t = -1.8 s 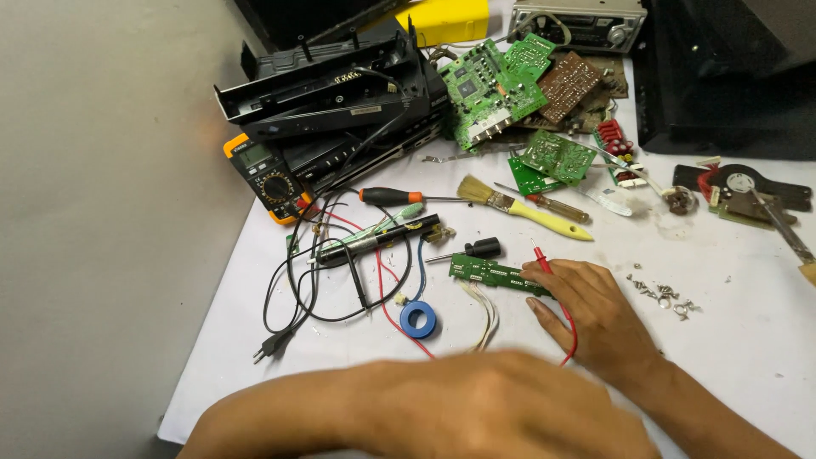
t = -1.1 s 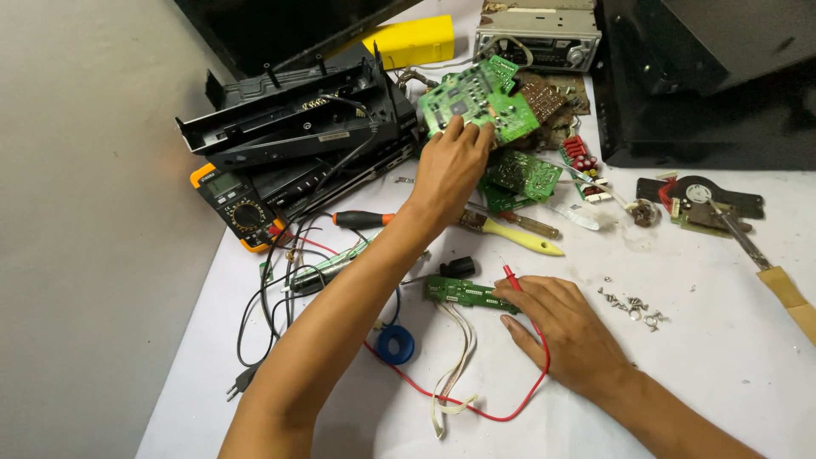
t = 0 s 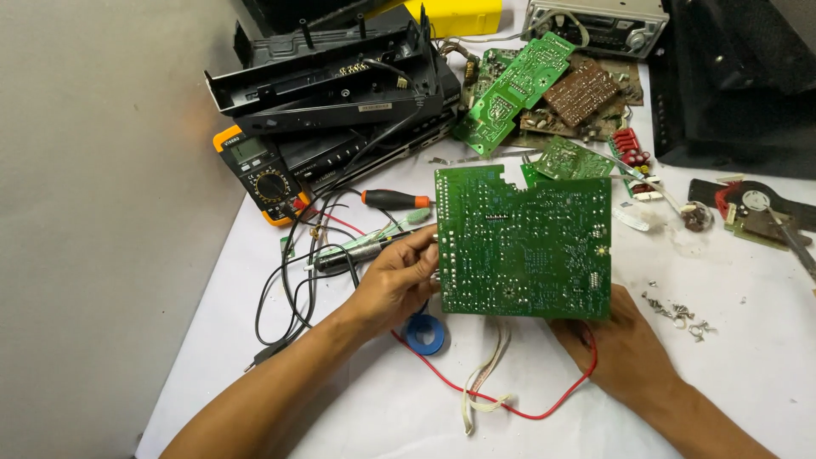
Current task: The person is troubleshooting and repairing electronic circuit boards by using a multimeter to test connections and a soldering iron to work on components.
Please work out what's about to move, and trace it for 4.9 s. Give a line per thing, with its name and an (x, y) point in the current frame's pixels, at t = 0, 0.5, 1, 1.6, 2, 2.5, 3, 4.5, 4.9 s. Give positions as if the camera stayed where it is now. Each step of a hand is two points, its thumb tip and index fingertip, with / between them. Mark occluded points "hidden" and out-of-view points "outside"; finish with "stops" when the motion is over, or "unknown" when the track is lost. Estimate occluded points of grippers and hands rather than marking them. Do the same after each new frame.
large square green circuit board: (523, 244) (526, 267) (522, 263) (521, 259) (520, 259) (520, 258) (516, 254) (519, 265) (518, 262)
left hand: (440, 253)/(457, 237) (443, 272)/(465, 252) (438, 270)/(461, 249) (444, 269)/(470, 248) (444, 270)/(467, 246) (443, 268)/(466, 245) (439, 266)/(462, 242) (433, 269)/(458, 246) (433, 262)/(458, 235)
right hand: (557, 321)/(563, 320) (561, 330)/(562, 308) (560, 329)/(559, 308) (558, 330)/(559, 305) stops

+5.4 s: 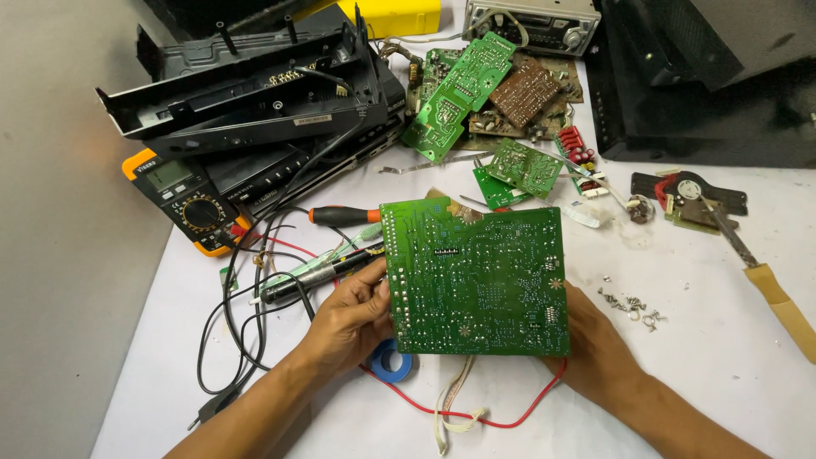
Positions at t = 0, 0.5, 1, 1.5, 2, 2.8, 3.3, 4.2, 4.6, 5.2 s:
large square green circuit board: (476, 279) (476, 272) (478, 268) (477, 268) (415, 212) (430, 238) (451, 343) (423, 424) outside (447, 407)
narrow green circuit board with white cables: hidden hidden hidden hidden (540, 301) (625, 212) (554, 255) (526, 283) (576, 250) (509, 160)
red multimeter probe: hidden hidden hidden hidden (572, 281) (667, 263) (612, 288) (580, 297) (632, 285) (578, 175)
left hand: (390, 284)/(415, 253) (390, 281)/(417, 251) (393, 285)/(416, 256) (393, 285)/(417, 257) (337, 252)/(350, 215) (355, 268)/(365, 221) (383, 305)/(410, 257) (384, 345)/(417, 348) (362, 430)/outside (400, 323)/(430, 329)
right hand: (524, 327)/(525, 304) (525, 329)/(524, 306) (523, 326)/(539, 306) (520, 331)/(526, 309) (537, 313)/(552, 283) (605, 269)/(639, 238) (556, 306)/(578, 270) (548, 328)/(550, 290) (586, 289)/(600, 269) (525, 185)/(557, 180)

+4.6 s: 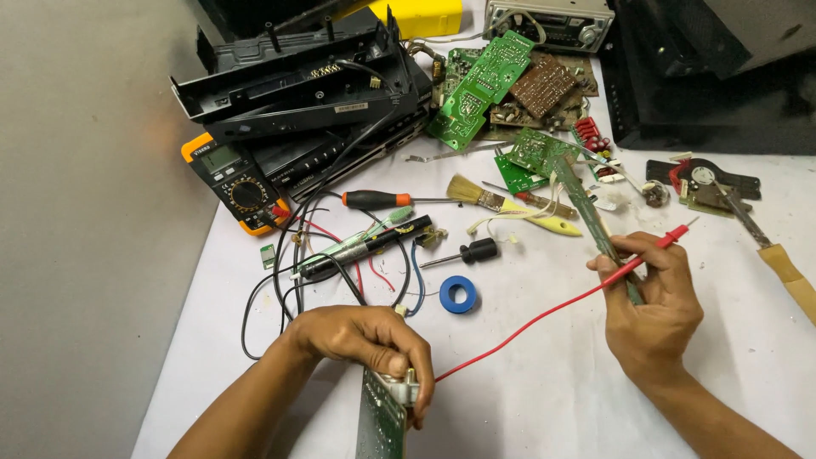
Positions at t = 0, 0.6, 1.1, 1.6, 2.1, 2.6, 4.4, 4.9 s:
large square green circuit board: (384, 414) (473, 372) (461, 327) (542, 307) (535, 312) (520, 305) stops
narrow green circuit board with white cables: (594, 227) (529, 147) (521, 164) stops
red multimeter probe: (648, 254) (595, 156) (653, 266) (531, 454) (631, 310) (616, 278) (594, 275) (599, 277)
left hand: (406, 371)/(423, 402) (431, 291)/(458, 298) (413, 259)/(432, 258) (520, 226)/(522, 230) (542, 234)/(544, 240) (429, 286)/(434, 270) (616, 259)/(590, 239) (381, 272)/(377, 271)
right hand: (605, 260)/(618, 241) (545, 167)/(576, 162) (697, 310)/(631, 281) outside (607, 308)/(610, 290) (581, 305)/(607, 250) (565, 305)/(588, 240) (569, 309)/(590, 246)

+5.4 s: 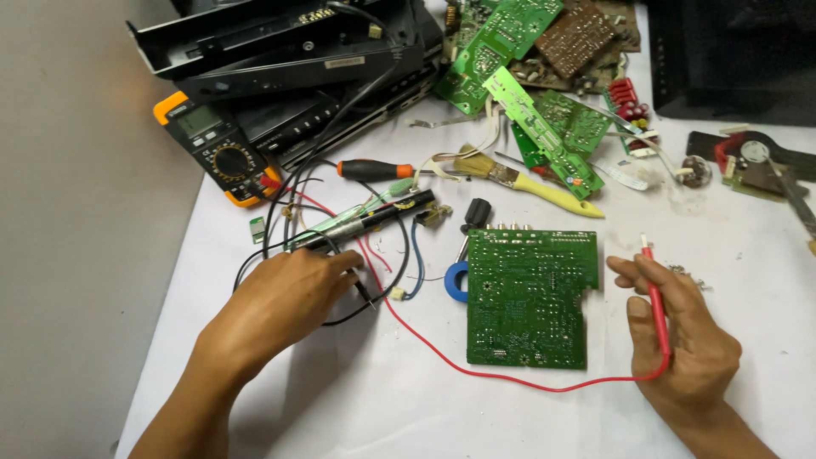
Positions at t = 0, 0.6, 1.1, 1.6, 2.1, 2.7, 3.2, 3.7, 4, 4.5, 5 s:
large square green circuit board: (529, 298) (529, 298) (529, 298) (529, 298) (529, 298) (529, 298) (530, 255) stops
red multimeter probe: (655, 296) (625, 287) (645, 282) (635, 330) (624, 382) (558, 370) (596, 346) (597, 325) (588, 324) stops
black multimeter probe: (358, 286) (427, 269) (446, 234) (463, 255) (476, 276) (463, 275) (459, 276) (464, 274) stops
left hand: (347, 276)/(340, 283) (407, 265)/(381, 237) (437, 244)/(434, 241) (465, 269)/(460, 259) (477, 296)/(473, 280) (468, 291)/(466, 281) (469, 293)/(466, 278) (473, 298)/(475, 296) (471, 296)/(475, 299) (470, 295)/(471, 294) (474, 298)/(480, 298)
right hand: (641, 295)/(643, 255) (622, 287)/(614, 266) (633, 281)/(629, 262) (556, 428)/(543, 406) (612, 398)/(595, 367) (562, 391)/(553, 368) (588, 349)/(575, 328) (582, 323)/(585, 307) (575, 325)/(571, 310) (575, 323)/(571, 309) (574, 317)/(568, 306)

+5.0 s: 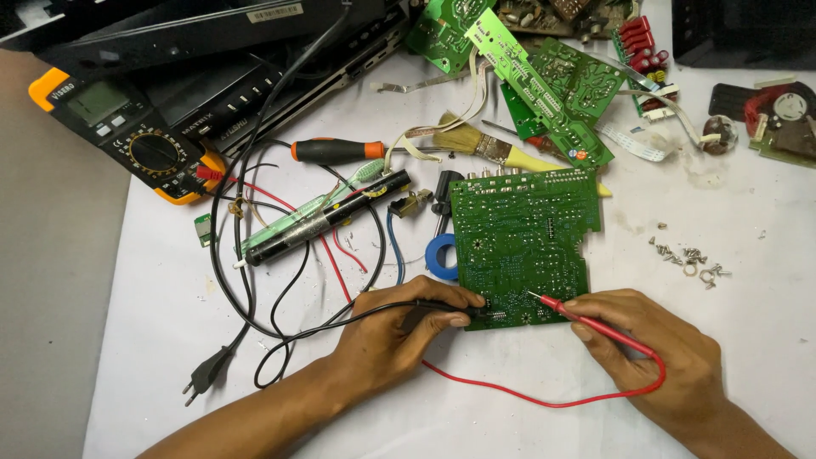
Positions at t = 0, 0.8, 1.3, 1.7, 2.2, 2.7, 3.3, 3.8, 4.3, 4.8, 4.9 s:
red multimeter probe: (592, 324) (614, 271) (617, 272) (608, 277) (607, 277) (603, 272) (604, 273) (594, 223) (587, 223) stops
right hand: (577, 323)/(571, 308) (601, 273)/(598, 254) (604, 274)/(602, 254) (598, 277)/(593, 261) (598, 279)/(592, 261) (593, 276)/(587, 256) (593, 275)/(588, 257) (586, 223)/(584, 206) (575, 219)/(574, 203) stops

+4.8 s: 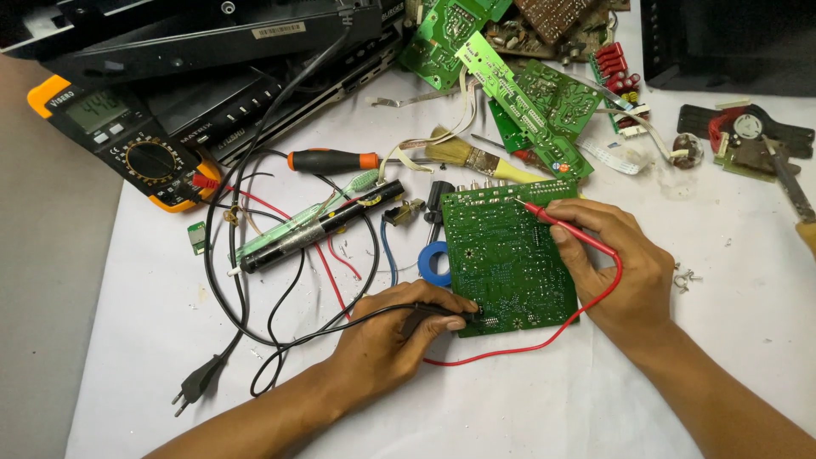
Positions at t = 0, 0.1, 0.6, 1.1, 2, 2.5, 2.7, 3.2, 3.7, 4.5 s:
red multimeter probe: (570, 229) (569, 228) (569, 229) (569, 229) (569, 231) (569, 230) (569, 230) (569, 231) (568, 230) (621, 205)
black multimeter probe: (445, 310) (445, 309) (436, 299) (443, 312) (453, 322) (456, 331) (452, 329) (456, 330) (452, 323) (405, 284)
left hand: (453, 315)/(464, 320) (454, 314)/(464, 318) (446, 304)/(449, 301) (453, 317)/(462, 316) (462, 326)/(471, 326) (457, 327)/(473, 330) (454, 324)/(467, 328) (457, 326)/(467, 333) (454, 323)/(462, 321) (425, 289)/(425, 262)
right hand: (558, 226)/(556, 211) (558, 227)/(556, 213) (555, 228)/(554, 214) (557, 228)/(553, 214) (556, 227)/(553, 213) (557, 229)/(553, 214) (557, 227)/(553, 213) (555, 229)/(552, 214) (557, 229)/(553, 215) (593, 219)/(587, 200)

